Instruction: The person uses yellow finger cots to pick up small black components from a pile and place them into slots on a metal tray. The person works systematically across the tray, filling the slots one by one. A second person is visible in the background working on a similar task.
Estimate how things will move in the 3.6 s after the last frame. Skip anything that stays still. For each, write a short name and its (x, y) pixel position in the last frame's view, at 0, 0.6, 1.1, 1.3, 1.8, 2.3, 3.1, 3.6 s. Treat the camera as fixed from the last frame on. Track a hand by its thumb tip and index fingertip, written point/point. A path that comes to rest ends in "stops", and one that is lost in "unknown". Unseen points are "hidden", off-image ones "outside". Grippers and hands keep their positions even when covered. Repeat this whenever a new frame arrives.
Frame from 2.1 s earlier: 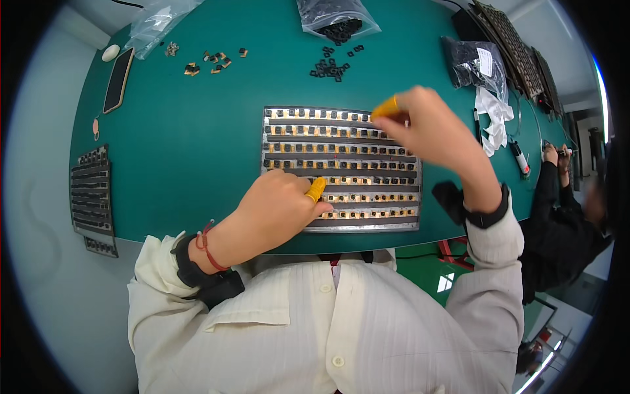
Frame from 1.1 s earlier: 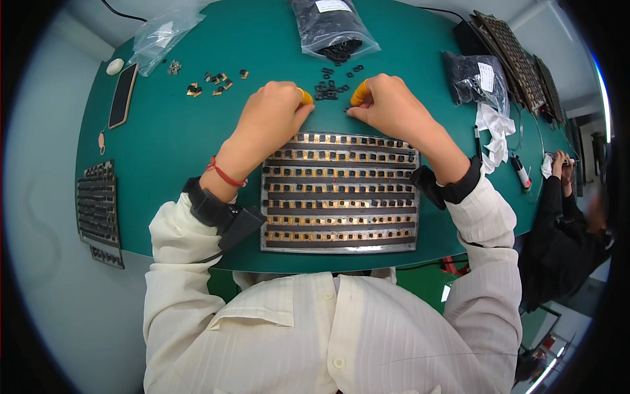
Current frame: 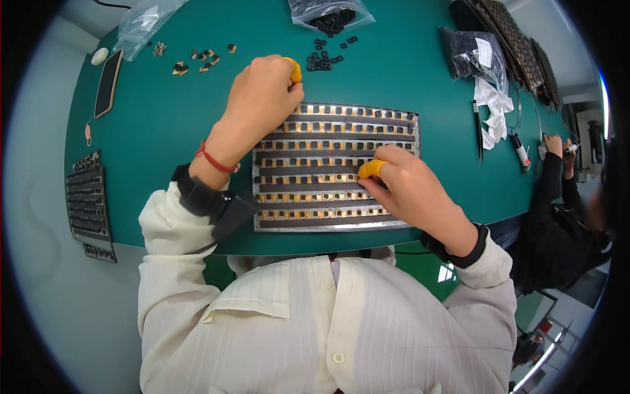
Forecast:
small black square component: (357, 177) (358, 190) (367, 184) hidden hidden hidden hidden hidden
small black square component: (298, 84) (332, 181) hidden hidden hidden hidden hidden hidden
left hand: (296, 84)/(292, 76) (326, 186)/(317, 178) (333, 203)/(311, 201) (330, 202)/(308, 200) (285, 77)/(278, 64) (293, 85)/(286, 70) (290, 84)/(288, 70) (297, 82)/(290, 75)
right hand: (366, 182)/(376, 178) (364, 196)/(386, 202) (375, 190)/(390, 196) (374, 199)/(386, 201) (362, 197)/(379, 193) (369, 112)/(370, 106) (358, 80)/(358, 70) (346, 78)/(348, 74)

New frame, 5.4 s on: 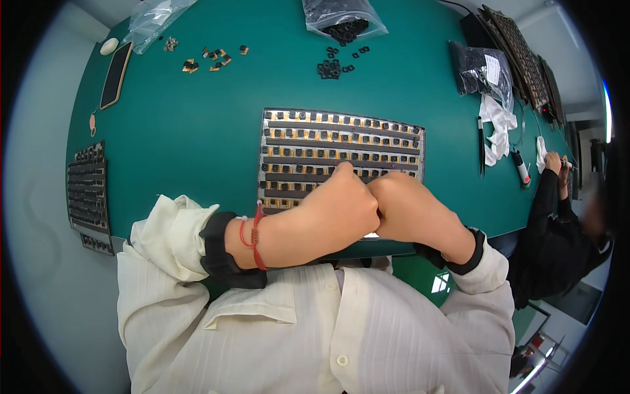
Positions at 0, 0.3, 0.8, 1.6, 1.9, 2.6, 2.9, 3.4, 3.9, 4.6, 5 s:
small black square component: hidden hidden hidden (315, 89) (316, 87) (327, 115) (274, 175) (264, 201) (264, 205) hidden hidden
small black square component: hidden hidden hidden (340, 85) (340, 85) (351, 92) (390, 130) (427, 214) (419, 210) hidden hidden
left hand: (339, 216)/(336, 220) (340, 215)/(336, 213) (326, 81)/(310, 68) (298, 80)/(296, 69) (311, 89)/(313, 75) (325, 119)/(317, 109) (270, 182)/(266, 172) (261, 210)/(248, 207) (264, 214)/(235, 218) (336, 93)/(327, 77) (310, 83)/(299, 79)
right hand: (371, 214)/(375, 209) (367, 215)/(372, 211) (379, 120)/(381, 115) (355, 95)/(352, 84) (374, 92)/(370, 82) (353, 94)/(355, 87) (395, 128)/(397, 117) (428, 214)/(431, 205) (411, 211)/(415, 202) (416, 205)/(425, 205) (355, 93)/(367, 84)

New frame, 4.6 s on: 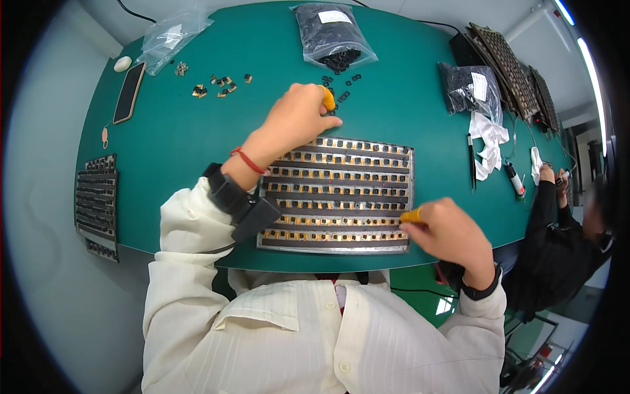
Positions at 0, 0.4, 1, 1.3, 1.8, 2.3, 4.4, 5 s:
small black square component: hidden (312, 116) (316, 118) (314, 116) (277, 200) (276, 219) hidden hidden
small black square component: hidden (342, 111) (342, 111) (342, 117) (338, 124) (408, 223) hidden hidden
left hand: (332, 119)/(323, 105) (308, 111)/(298, 107) (311, 118)/(310, 106) (313, 117)/(306, 111) (272, 204)/(272, 194) (273, 227)/(260, 223) (306, 121)/(302, 106) (290, 125)/(276, 107)
right hand: (407, 221)/(416, 221) (349, 118)/(360, 110) (357, 114)/(358, 107) (352, 119)/(356, 111) (351, 126)/(353, 117) (412, 228)/(415, 219) (373, 111)/(375, 103) (464, 153)/(466, 138)

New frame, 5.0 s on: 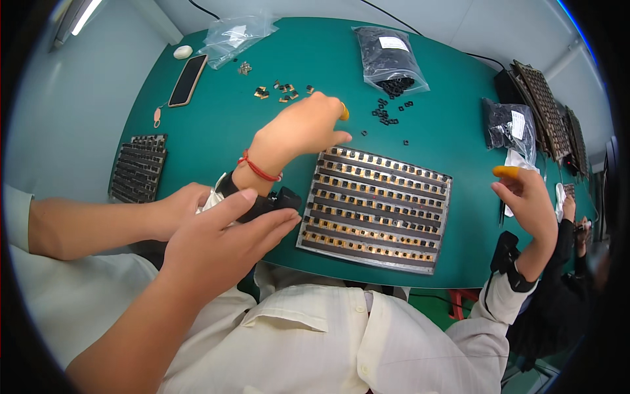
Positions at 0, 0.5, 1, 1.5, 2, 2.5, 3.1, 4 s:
small black square component: (363, 133) (363, 133) (363, 133) (363, 133) (362, 133) (350, 133) (349, 146) (325, 232)
small black square component: (406, 143) (406, 143) (406, 143) (406, 143) (406, 143) (406, 143) (407, 141) (426, 248)
left hand: (344, 139)/(333, 121) (341, 127)/(332, 104) (338, 126)/(329, 103) (347, 131)/(341, 110) (356, 132)/(353, 125) (343, 133)/(340, 126) (342, 145)/(339, 139) (321, 236)/(302, 238)
right hand: (496, 187)/(499, 173) (492, 195)/(495, 184) (483, 202)/(486, 188) (482, 200)/(486, 187) (473, 195)/(479, 183) (412, 149)/(422, 140) (414, 143)/(418, 137) (430, 255)/(436, 246)

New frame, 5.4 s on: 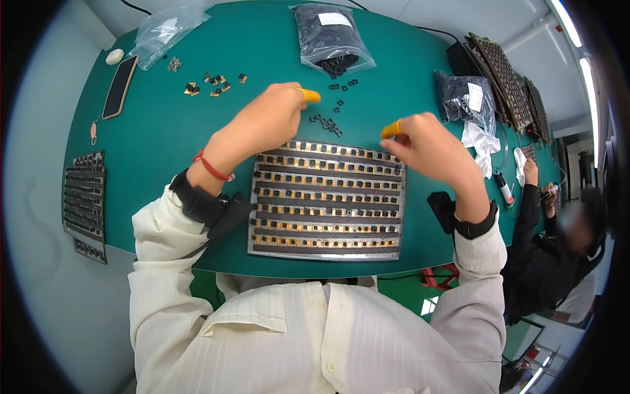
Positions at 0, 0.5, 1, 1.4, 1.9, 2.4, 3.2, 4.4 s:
small black square component: hidden (312, 126) (306, 121) (305, 120) (302, 138) (292, 222) hidden hidden
small black square component: hidden hidden (349, 127) (350, 133) (348, 129) (390, 211) (360, 234) hidden
left hand: (297, 104)/(303, 103) (308, 129)/(303, 120) (300, 119)/(296, 108) (303, 120)/(297, 113) (298, 139)/(293, 133) (286, 227)/(282, 220) (294, 235)/(269, 225) (289, 124)/(286, 117)
right hand: (388, 144)/(392, 135) (354, 139)/(359, 128) (357, 128)/(358, 124) (359, 134)/(360, 126) (353, 131)/(357, 124) (396, 217)/(400, 209) (366, 244)/(381, 249) (348, 136)/(350, 126)

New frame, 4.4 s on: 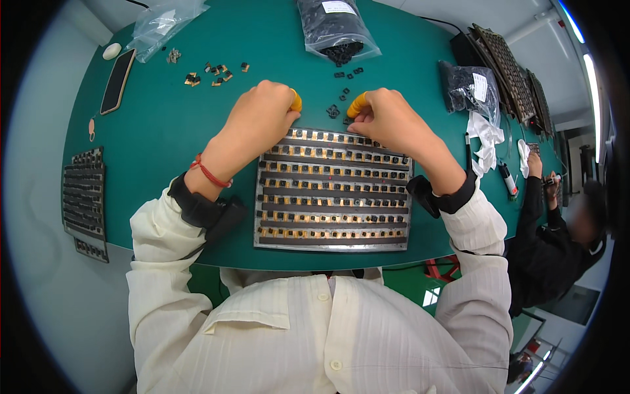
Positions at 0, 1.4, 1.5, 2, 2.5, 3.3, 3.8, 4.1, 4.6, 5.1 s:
small black square component: (298, 112) (304, 232) (308, 226) hidden hidden hidden hidden hidden hidden hidden
small black square component: (348, 121) (367, 216) (365, 215) (357, 226) (369, 224) hidden hidden hidden hidden hidden
small black square component: hidden hidden hidden hidden hidden (304, 111) (310, 112) (296, 110) (298, 110) (309, 171)
left hand: (293, 113)/(290, 106) (308, 240)/(289, 234) (312, 238)/(287, 234) (305, 135)/(299, 120) (331, 113)/(327, 102) (281, 97)/(281, 86) (304, 111)/(303, 103) (290, 109)/(286, 103) (290, 110)/(286, 104) (303, 171)/(297, 163)
right hand: (353, 125)/(355, 115) (376, 222)/(379, 214) (372, 221)/(377, 216) (356, 230)/(375, 242) (373, 231)/(384, 237) (363, 232)/(380, 234) (382, 187)/(381, 179) (343, 125)/(355, 119) (346, 122)/(347, 111) (344, 121)/(347, 114)

